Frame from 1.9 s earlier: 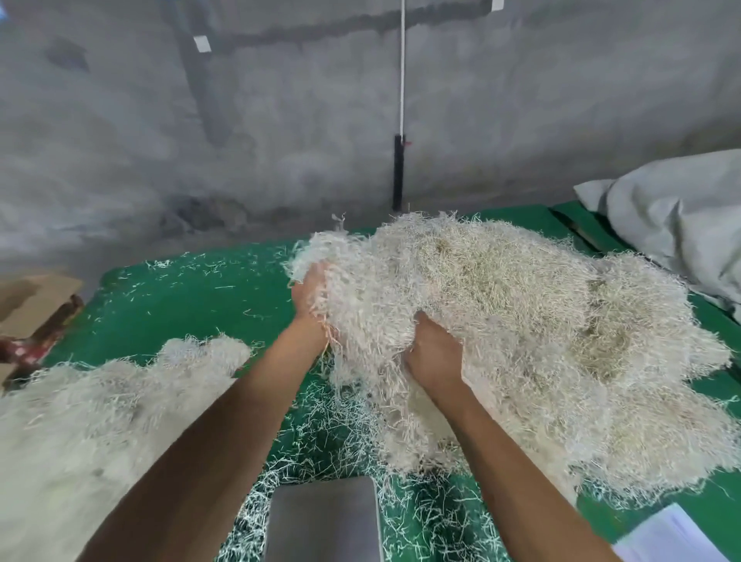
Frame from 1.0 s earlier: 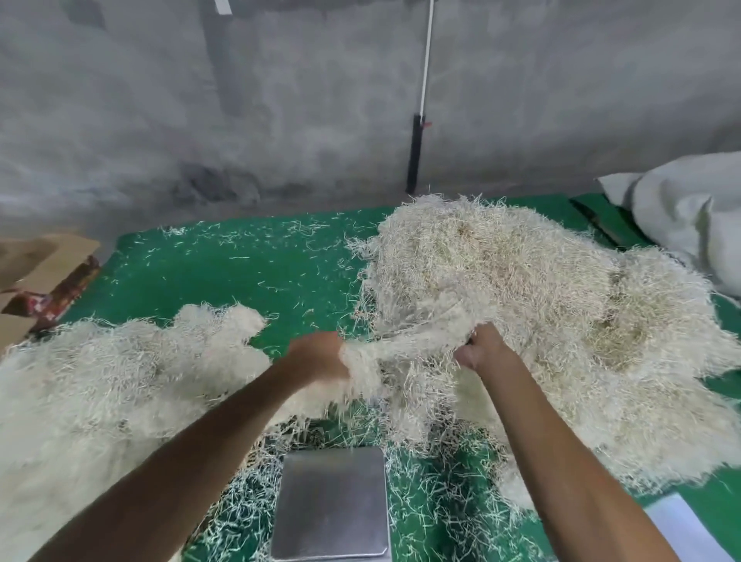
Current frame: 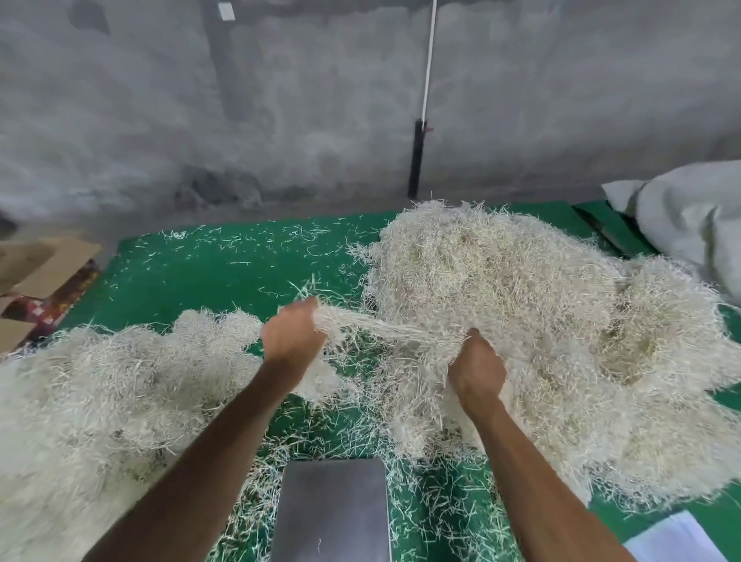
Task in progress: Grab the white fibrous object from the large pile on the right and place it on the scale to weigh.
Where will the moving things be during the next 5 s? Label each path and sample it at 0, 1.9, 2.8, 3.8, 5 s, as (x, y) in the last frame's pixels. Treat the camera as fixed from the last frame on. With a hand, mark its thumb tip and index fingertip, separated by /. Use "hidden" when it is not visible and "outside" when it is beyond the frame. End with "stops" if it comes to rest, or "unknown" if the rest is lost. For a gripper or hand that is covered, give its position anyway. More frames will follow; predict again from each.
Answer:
clump of white shredded fiber: (328, 342) (298, 447) (323, 489) (316, 507) (296, 511)
left hand: (309, 332)/(316, 300) (270, 508)/(264, 448) (308, 510)/(304, 444) (285, 488)/(278, 466) (275, 485)/(291, 482)
right hand: (470, 360)/(469, 337) (327, 424)/(361, 398) (404, 415)/(386, 421) (376, 434)/(367, 435) (318, 462)/(316, 503)

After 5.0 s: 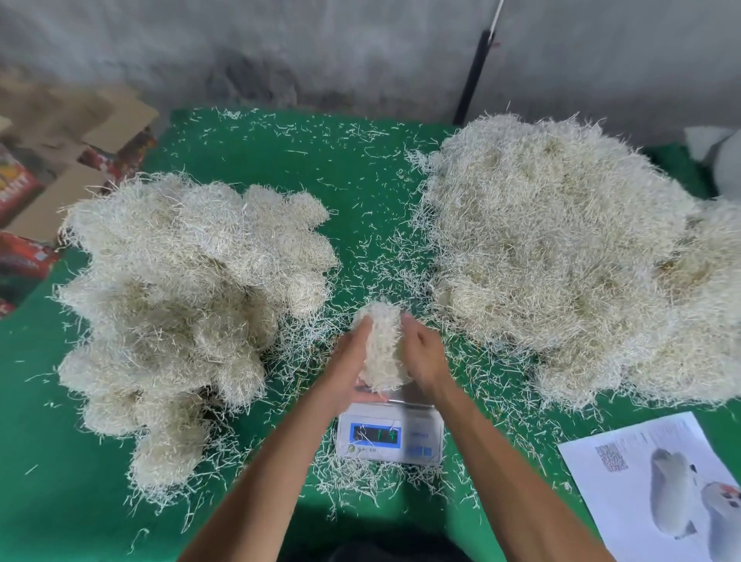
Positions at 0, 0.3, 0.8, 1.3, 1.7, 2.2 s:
clump of white shredded fiber: (382, 345) (367, 296) (350, 289) (338, 296) (356, 297) (359, 304)
left hand: (375, 317)/(372, 328) (359, 324)/(355, 272) (338, 295)/(339, 278) (305, 292)/(309, 292) (322, 298)/(330, 303) (345, 312)/(321, 297)
right hand: (406, 311)/(397, 344) (416, 260)/(400, 267) (436, 240)/(430, 256) (463, 228)/(451, 239) (393, 262)/(380, 264) (413, 275)/(413, 289)

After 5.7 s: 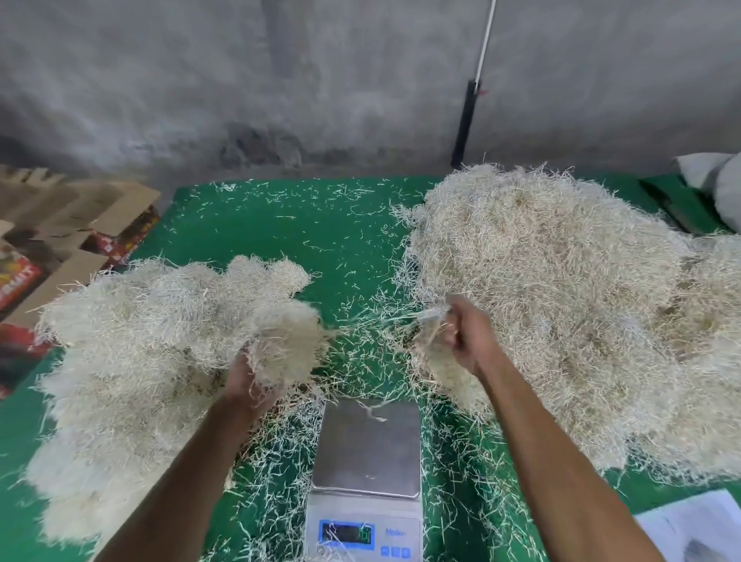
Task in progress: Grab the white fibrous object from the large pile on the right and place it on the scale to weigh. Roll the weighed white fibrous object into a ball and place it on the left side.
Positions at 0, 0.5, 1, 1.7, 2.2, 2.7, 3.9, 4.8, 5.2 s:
clump of white shredded fiber: hidden (306, 371) (310, 366) (340, 446) (354, 449) (359, 437) (292, 357) (215, 352) (185, 378)
right hand: (444, 303)/(450, 321) (441, 312)/(450, 308) (363, 403)/(332, 423) (344, 421)/(374, 404) (368, 435)/(383, 449) (410, 414)/(418, 435) (260, 338)/(287, 306) (185, 348)/(190, 316) unknown

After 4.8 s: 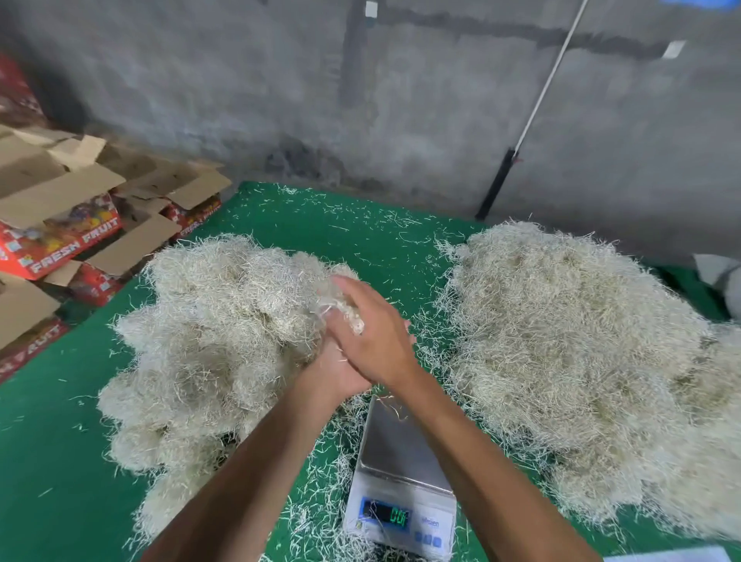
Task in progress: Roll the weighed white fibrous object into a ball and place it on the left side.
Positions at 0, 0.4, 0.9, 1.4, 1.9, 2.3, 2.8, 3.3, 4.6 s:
clump of white shredded fiber: (345, 317) (311, 334) (271, 353) (183, 330) (253, 293) hidden hidden hidden hidden
clump of white shredded fiber: hidden hidden hidden hidden hidden (495, 366) (488, 393) (484, 309) (504, 234)

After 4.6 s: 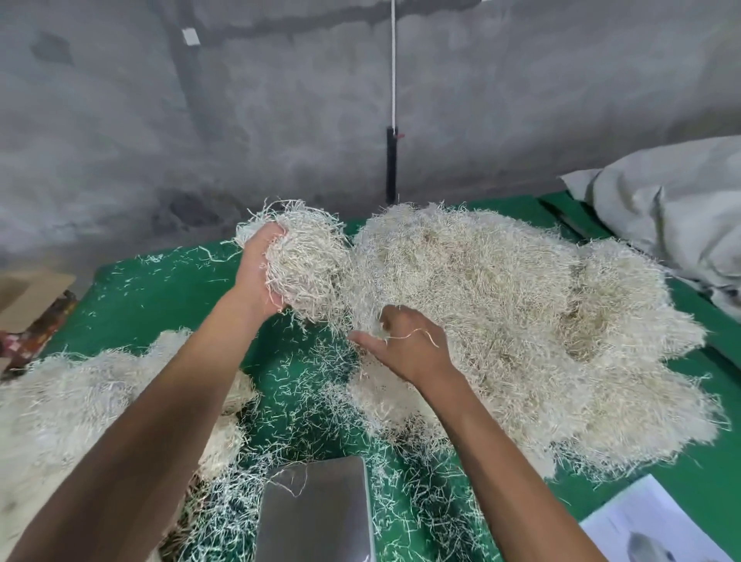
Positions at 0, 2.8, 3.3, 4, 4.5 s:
clump of white shredded fiber: (303, 261) (250, 449) (233, 446) (274, 499) (282, 525)
left hand: (292, 234)/(301, 240) (195, 412)/(223, 410) (202, 476)/(244, 481) (221, 450)/(243, 481) (212, 524)/(218, 544)
right hand: (352, 333)/(383, 325) (267, 412)/(244, 446) (233, 415)/(215, 427) (265, 483)/(328, 425) (334, 487)/(349, 479)

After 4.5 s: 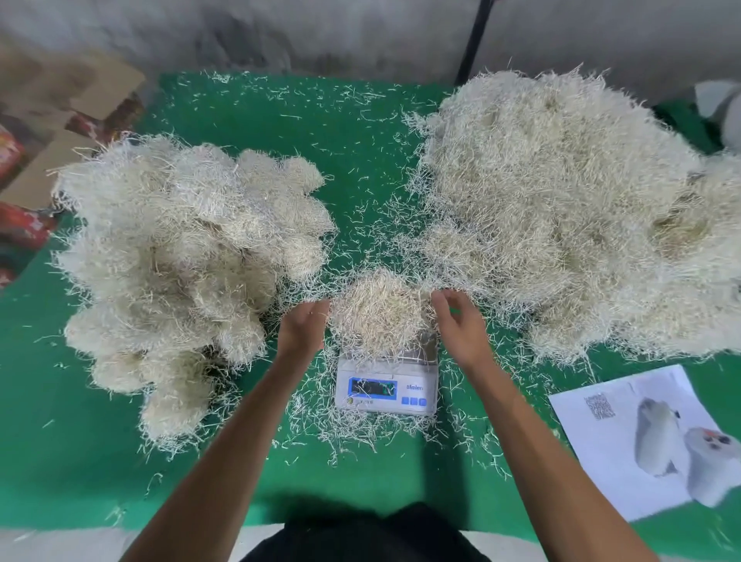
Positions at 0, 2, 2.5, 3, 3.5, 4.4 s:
clump of white shredded fiber: (380, 315) (364, 230) (337, 220) (308, 209) (261, 211) (335, 268)
left hand: (324, 300)/(326, 315) (365, 209)/(367, 219) unknown
right hand: (434, 294)/(437, 297) (445, 202)/(446, 192) unknown

